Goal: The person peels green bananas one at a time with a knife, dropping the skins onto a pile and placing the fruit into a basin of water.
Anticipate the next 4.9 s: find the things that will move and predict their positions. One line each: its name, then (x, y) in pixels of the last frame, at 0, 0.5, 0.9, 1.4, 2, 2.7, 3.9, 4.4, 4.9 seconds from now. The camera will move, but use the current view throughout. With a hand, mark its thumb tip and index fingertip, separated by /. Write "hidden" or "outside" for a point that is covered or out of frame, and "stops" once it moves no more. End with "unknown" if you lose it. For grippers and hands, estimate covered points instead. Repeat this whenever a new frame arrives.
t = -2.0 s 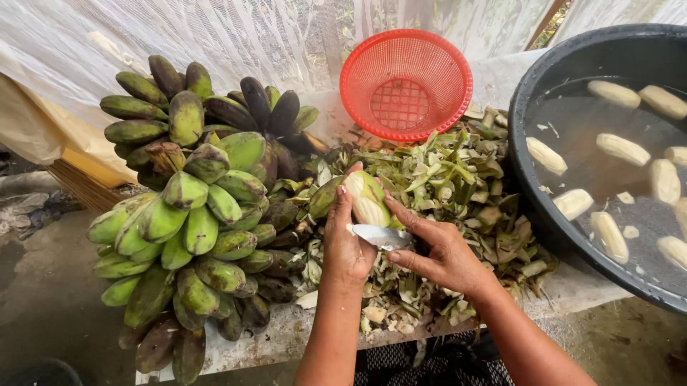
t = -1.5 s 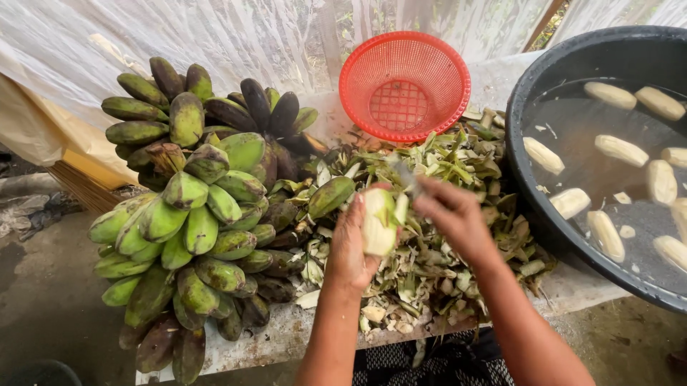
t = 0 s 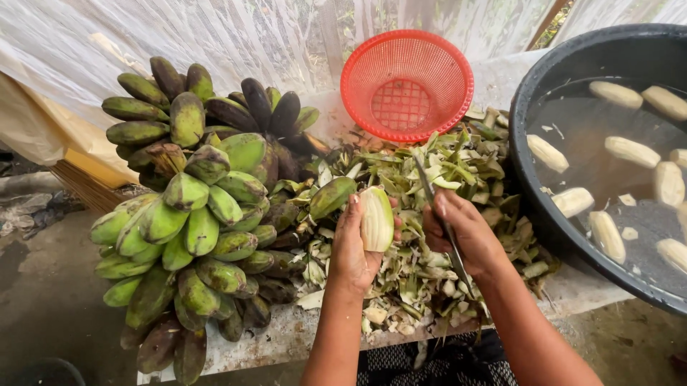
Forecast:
partly peeled green banana: (376, 219) (385, 208) (388, 216) (390, 214) (348, 207) (366, 214) (383, 217) (378, 209) (376, 210)
steel kitchen knife: (442, 223) (413, 235) (421, 236) (424, 243) (449, 223) (389, 226) (410, 205) (395, 250) (394, 232)
left hand: (350, 197)/(378, 190) (384, 210)/(379, 188) (399, 226)/(387, 203) (392, 222)/(388, 201) (318, 203)/(330, 182) (345, 202)/(361, 185) (365, 197)/(382, 190) (355, 187)/(373, 174) (356, 190)/(372, 179)
right hand: (440, 197)/(433, 209) (412, 227)/(398, 216) (422, 214)/(415, 229) (425, 208)/(420, 246) (454, 185)/(413, 180) (392, 242)/(388, 204) (414, 219)/(407, 200) (397, 268)/(400, 199) (395, 250)/(392, 207)

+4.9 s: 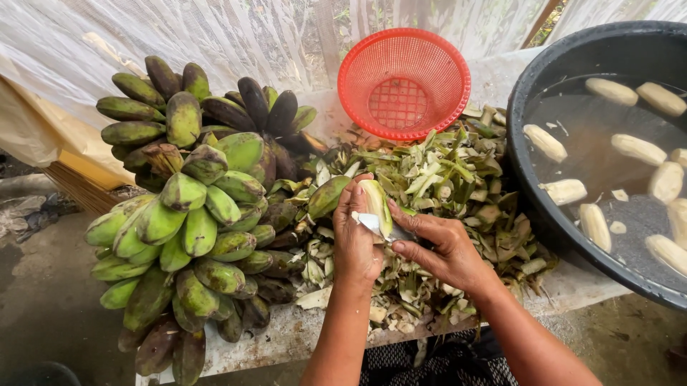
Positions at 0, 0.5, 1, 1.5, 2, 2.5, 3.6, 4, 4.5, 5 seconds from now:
partly peeled green banana: (375, 209) (383, 224) (376, 209) (381, 220) (357, 214) (368, 208) (340, 217) (365, 204) (365, 216) (362, 201)
steel kitchen knife: (393, 231) (404, 217) (392, 221) (420, 243) (424, 243) (384, 229) (445, 213) (384, 230) (405, 248) (415, 201)
left hand: (354, 189)/(370, 178) (367, 199)/(386, 193) (354, 198)/(373, 188) (388, 214)/(380, 199) (332, 194)/(355, 191) (345, 202)/(356, 187) (307, 208)/(324, 189) (335, 194)/(350, 181) (344, 205)/(356, 192) (336, 182)/(348, 161)
right hand: (394, 249)/(390, 206) (404, 234)/(397, 198) (398, 239)/(390, 197) (419, 218)/(393, 211) (427, 222)/(395, 199) (386, 246)/(382, 200) (452, 179)/(424, 168) (391, 251)/(393, 197) (403, 239)/(383, 215) (418, 227)/(422, 177)

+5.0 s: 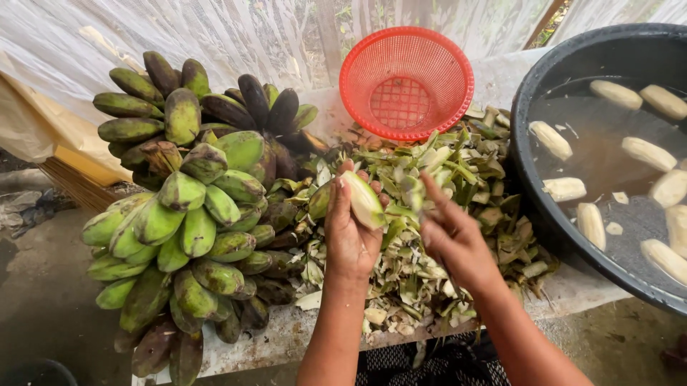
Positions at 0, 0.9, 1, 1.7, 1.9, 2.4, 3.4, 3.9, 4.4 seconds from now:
partly peeled green banana: (364, 200) (383, 212) (381, 210) (381, 210) (378, 210) (386, 202) (382, 215) (371, 193) (376, 200)
steel kitchen knife: (418, 202) (447, 223) (451, 227) (398, 246) (396, 239) (404, 219) (431, 230) (412, 204) (398, 234)
left hand: (338, 181)/(350, 160) (361, 193)/(376, 173) (354, 189)/(368, 172) (358, 191)/(381, 176) (358, 192)/(381, 177) (366, 194)/(384, 170) (364, 205)/(381, 182) (344, 177)/(362, 159) (350, 181)/(368, 167)
right hand: (421, 227)/(424, 177) (452, 192)/(418, 178) (456, 188)/(418, 182) (402, 266)/(396, 202) (400, 257)/(394, 206) (409, 237)/(408, 189) (426, 202)/(405, 198) (414, 228)/(418, 188) (397, 254)/(395, 204)

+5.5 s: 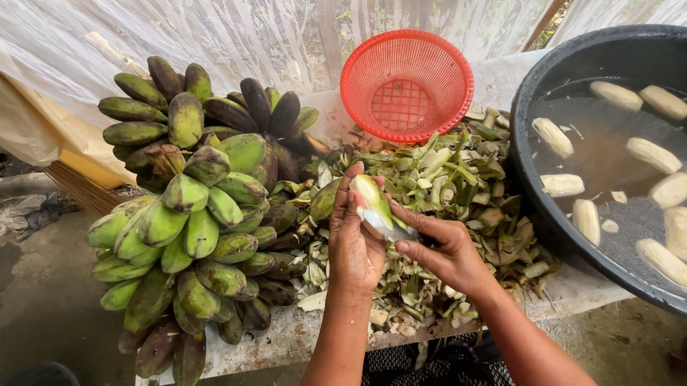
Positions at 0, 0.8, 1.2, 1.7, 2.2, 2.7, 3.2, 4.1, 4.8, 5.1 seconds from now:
partly peeled green banana: (371, 204) (369, 203) (368, 200) (368, 201) (377, 224) (372, 203) (388, 221) (384, 212) (388, 211) (392, 230)
steel kitchen knife: (396, 229) (430, 188) (394, 238) (397, 234) (479, 206) (389, 242) (436, 197) (402, 215) (398, 233) (410, 202)
left hand: (349, 195)/(357, 168) (347, 197)/(357, 168) (346, 192)/(354, 168) (347, 194)/(354, 170) (360, 208)/(376, 185) (350, 189)/(361, 168) (369, 203)/(389, 183) (367, 200)/(378, 175) (371, 205)/(382, 178) (380, 221)/(391, 194)
right hand: (397, 249)/(394, 206) (433, 197)/(460, 152) (395, 259)/(392, 199) (399, 255)/(391, 209) (475, 179)/(465, 148) (390, 258)/(392, 198) (436, 217)/(432, 181) (410, 235)/(402, 195) (401, 253)/(407, 178) (422, 228)/(415, 189)

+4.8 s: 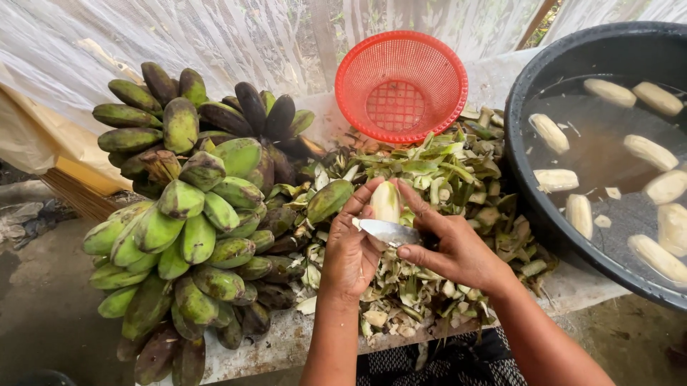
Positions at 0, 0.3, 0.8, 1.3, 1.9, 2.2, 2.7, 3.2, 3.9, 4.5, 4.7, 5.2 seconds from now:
partly peeled green banana: (385, 212) (389, 231) (368, 206) (369, 209) (371, 218) (374, 205) (381, 202) (381, 200) (384, 204) (384, 203) (389, 203) (381, 202)
steel kitchen knife: (396, 234) (408, 203) (391, 237) (388, 246) (408, 198) (441, 217) (416, 187) (410, 201) (406, 210) (402, 236) (425, 188) (408, 216)
left hand: (368, 207)/(379, 179) (377, 223)/(388, 195) (348, 193)/(368, 173) (352, 195)/(370, 175) (354, 205)/(367, 185) (351, 193)/(372, 171) (365, 186)/(379, 172) (361, 185)/(380, 170) (370, 188)/(385, 172) (366, 183)/(385, 171) (375, 189)/(385, 167) (368, 185)/(381, 170)
right hand: (399, 253)/(404, 179) (420, 228)/(412, 189) (396, 256)/(403, 186) (389, 265)/(389, 197) (410, 217)/(417, 168) (435, 208)/(417, 208) (417, 198)/(424, 206) (417, 212)/(418, 221) (411, 220)/(420, 225) (406, 241)/(415, 244) (426, 200)/(434, 211) (413, 228)/(420, 235)

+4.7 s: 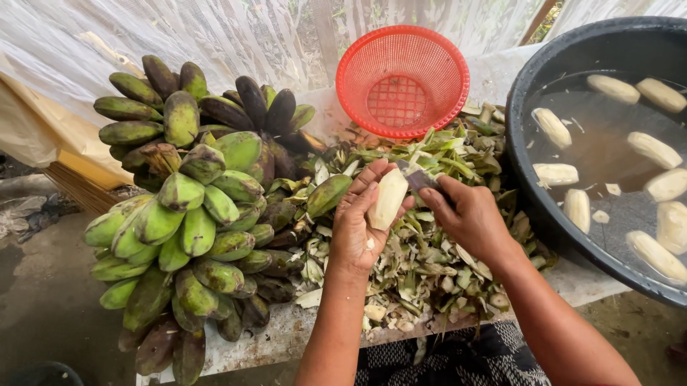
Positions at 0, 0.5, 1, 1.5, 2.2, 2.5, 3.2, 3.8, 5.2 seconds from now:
partly peeled green banana: (388, 198) (379, 197) (378, 203) (377, 201) (382, 204) (382, 202) (387, 213) stops
steel kitchen knife: (424, 183) (407, 211) (399, 219) (400, 219) (415, 188) (393, 222) (419, 200) (385, 239) (409, 211)
left hand: (374, 183)/(384, 162) (366, 179)/(380, 165) (363, 179)/(379, 165) (359, 176)/(375, 161) (360, 175)/(387, 164) (367, 178)/(386, 167) (381, 187)/(392, 177) (377, 182)/(392, 171) (382, 187)/(387, 176)
right hand: (425, 195)/(433, 206) (412, 223)/(419, 230) (401, 232)/(421, 234) (406, 229)/(423, 232) (416, 196)/(422, 211) (395, 234)/(408, 236) (416, 214)/(425, 231) (395, 244)/(410, 242) (411, 228)/(422, 232)

